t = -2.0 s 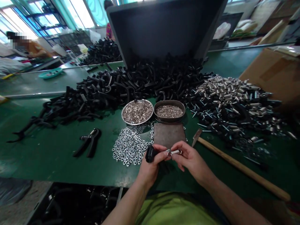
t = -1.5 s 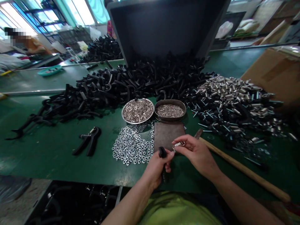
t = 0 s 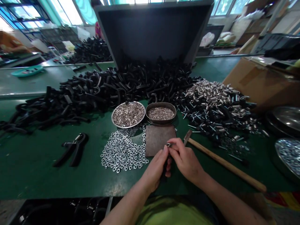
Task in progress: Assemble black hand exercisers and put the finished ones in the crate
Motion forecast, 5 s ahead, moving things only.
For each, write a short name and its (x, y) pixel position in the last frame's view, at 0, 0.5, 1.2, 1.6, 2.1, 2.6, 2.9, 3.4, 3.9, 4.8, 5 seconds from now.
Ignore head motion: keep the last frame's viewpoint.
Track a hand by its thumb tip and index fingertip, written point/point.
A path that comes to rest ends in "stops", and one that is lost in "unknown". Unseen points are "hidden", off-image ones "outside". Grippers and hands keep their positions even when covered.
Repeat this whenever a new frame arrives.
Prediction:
black exerciser handle: (165, 164) (162, 166) (158, 161) (152, 159) (150, 156) (155, 150) stops
steel coil spring: (169, 145) (172, 151) (154, 139) (149, 138) (150, 135) (157, 137) (158, 136) stops
left hand: (166, 145)/(172, 157) (167, 153)/(171, 162) (155, 143)/(157, 148) (153, 144)/(154, 150) (154, 142)/(152, 142) (160, 151)/(152, 142) (160, 152)/(154, 141) (162, 153)/(154, 142) (160, 154)/(155, 142) (162, 154)/(158, 137) (162, 153)/(158, 137)
right hand: (169, 149)/(166, 147) (186, 113)/(186, 113) (169, 148)/(164, 147) (162, 146)/(159, 141) (161, 143)/(159, 144) (141, 120)/(143, 123) (132, 118)/(134, 118) (132, 116)/(131, 115) (157, 135)/(159, 138) (163, 119)/(163, 118) (163, 115)/(163, 116)

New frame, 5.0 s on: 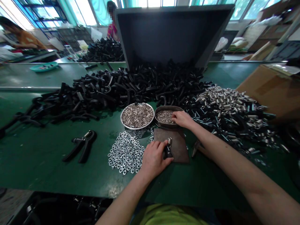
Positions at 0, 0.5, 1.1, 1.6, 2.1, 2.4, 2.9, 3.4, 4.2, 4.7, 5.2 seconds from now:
wooden-handled hammer: (236, 176) (236, 176) (236, 176) (229, 169) (223, 164) (209, 162) (226, 167) (213, 167) (236, 174) (238, 177) (238, 177)
black exerciser handle: (165, 155) (158, 154) (165, 159) (168, 154) (167, 153) (167, 153) (167, 152) (167, 152) (164, 148) (170, 161) (179, 156)
steel coil spring: (169, 142) (169, 136) (168, 139) (175, 142) (175, 143) (175, 143) (175, 142) (174, 143) (170, 138) (167, 142) (180, 136)
adjusting screw with black knob: (169, 153) (166, 149) (162, 144) (172, 153) (171, 152) (171, 152) (171, 152) (171, 151) (168, 146) (172, 149) hidden
left hand: (171, 159)/(167, 142) (160, 139)/(161, 139) (159, 142)/(166, 145) (175, 160)/(172, 143) (173, 161)/(168, 146) (174, 161)/(168, 146) (174, 161)/(167, 146) (174, 161)/(167, 146) (175, 154)/(164, 143) (168, 146)/(170, 152) (162, 122)/(163, 122)
right hand: (173, 119)/(172, 120) (179, 119)/(175, 119) (173, 147)/(173, 147) (176, 145)/(176, 145) (211, 155)/(207, 151) (194, 152)/(186, 145) (206, 153)/(197, 140) (198, 152)/(190, 146) (207, 156)/(205, 147) (174, 146)/(173, 147) (181, 140)/(179, 139)

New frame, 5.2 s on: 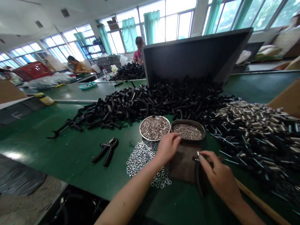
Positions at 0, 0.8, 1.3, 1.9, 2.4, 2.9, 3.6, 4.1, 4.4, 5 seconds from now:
black exerciser handle: (198, 176) (198, 180) (195, 198) (192, 193) (192, 197) (189, 186) (187, 183) stops
steel coil spring: (199, 154) (198, 157) (192, 161) (187, 163) (190, 169) (186, 159) (182, 159) stops
adjusting screw with black knob: hidden hidden (203, 178) (196, 177) hidden hidden (191, 168) stops
black hooked exerciser handle: hidden (130, 111) (177, 178) (177, 177) (177, 182) (176, 171) (173, 171) stops
left hand: (179, 136)/(180, 137) (121, 102)/(124, 102) (199, 187)/(183, 165) (194, 186)/(179, 153) (195, 193)/(179, 160) (187, 169)/(181, 150) (155, 128)/(153, 129) (163, 136)/(162, 139) (177, 163)/(176, 165) (178, 161)/(177, 164)
right hand: (199, 157)/(198, 156) (196, 161)/(194, 163) (196, 170)/(193, 174) (200, 167)/(193, 173) (184, 171)/(186, 177) (182, 159)/(187, 163) (158, 131)/(159, 130) (160, 128)/(160, 128) (179, 145)/(178, 144) (178, 153)/(176, 154)

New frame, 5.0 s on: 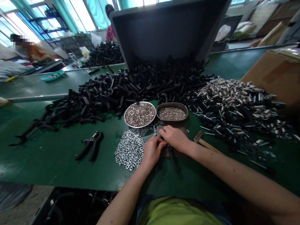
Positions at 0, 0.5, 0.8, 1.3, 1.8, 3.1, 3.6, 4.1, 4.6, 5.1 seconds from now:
wooden-handled hammer: (232, 164) (235, 165) (223, 157) (210, 162) (238, 164) hidden hidden hidden (239, 164) (215, 154)
black exerciser handle: (173, 160) (173, 160) (173, 160) (173, 159) (156, 147) (164, 153) (164, 153) (164, 153) (163, 155) (163, 155)
steel coil spring: (168, 139) (168, 139) (168, 139) (168, 138) (165, 137) (172, 136) stops
adjusting screw with black knob: (176, 146) (176, 146) (176, 146) (168, 142) (160, 138) (165, 141) (165, 141) hidden hidden hidden
black hooked exerciser handle: (161, 153) (161, 153) (161, 153) (160, 150) (171, 151) (179, 152) stops
left hand: (164, 142)/(163, 145) (168, 145)/(166, 147) (165, 150)/(168, 144) (162, 152)/(161, 143) (171, 148)/(172, 145) (169, 115)/(169, 116) (168, 119)/(168, 118) (173, 141)/(171, 140) (176, 144)/(172, 143) (176, 145)/(171, 142)
right hand: (164, 135)/(162, 136) (204, 148)/(208, 145) (202, 142)/(196, 135) (186, 152)/(177, 143) (205, 139)/(203, 136) (178, 128)/(177, 127) (175, 133)/(175, 134) (175, 134)/(174, 133) (218, 150)/(220, 148) (198, 140)/(190, 132)

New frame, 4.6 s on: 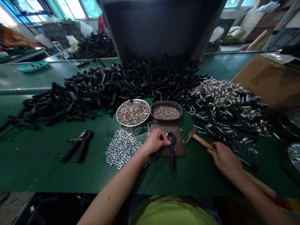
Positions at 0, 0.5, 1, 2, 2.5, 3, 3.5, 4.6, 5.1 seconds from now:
wooden-handled hammer: (227, 161) (206, 153) (206, 154) (213, 156) (220, 158) (227, 159) (232, 164) stops
black exerciser handle: (157, 154) (156, 154) (158, 150) (138, 143) (71, 147) (66, 153) stops
steel coil spring: (167, 134) (167, 135) (167, 136) (149, 132) (75, 134) stops
adjusting screw with black knob: hidden hidden hidden (140, 136) (103, 139) (66, 143) stops
black hooked exerciser handle: (172, 152) (173, 153) (172, 153) (149, 147) (80, 145) (80, 148) stops
black exerciser handle: hidden hidden hidden hidden hidden hidden (142, 93) (135, 142) (156, 156)
steel coil spring: hidden hidden hidden hidden hidden hidden hidden (182, 146) (178, 156)
left hand: (170, 143)/(166, 142) (170, 144)/(165, 141) (167, 146)/(161, 138) (140, 143)/(138, 143) (75, 135)/(73, 135) (160, 97)/(157, 95) (143, 90)/(145, 90) (142, 141)/(144, 136) (166, 150)/(162, 147)
right hand: (209, 148)/(210, 146) (191, 139)/(183, 131) (193, 142)/(185, 134) (199, 154)/(193, 141) unknown

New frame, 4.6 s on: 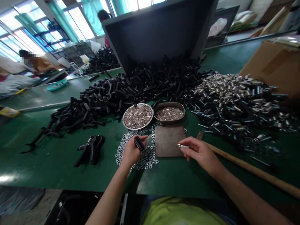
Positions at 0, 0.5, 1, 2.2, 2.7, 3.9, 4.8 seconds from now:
black exerciser handle: (139, 144) (158, 157) (159, 162) (175, 163) (173, 168) (171, 160) (168, 161)
steel coil spring: (183, 146) (178, 156) (177, 150) (182, 150) (174, 147) (179, 142) (161, 139)
left hand: (146, 143)/(148, 138) (168, 151)/(164, 148) (172, 156)/(171, 154) (192, 162)/(186, 157) (183, 161)/(179, 161) (177, 146)/(179, 154) (165, 143)/(167, 147)
right hand: (180, 148)/(179, 145) (175, 158)/(174, 155) (179, 145)/(179, 146) (181, 151)/(178, 149) (188, 119)/(184, 118) (193, 131)/(191, 131) (184, 150)/(179, 149)

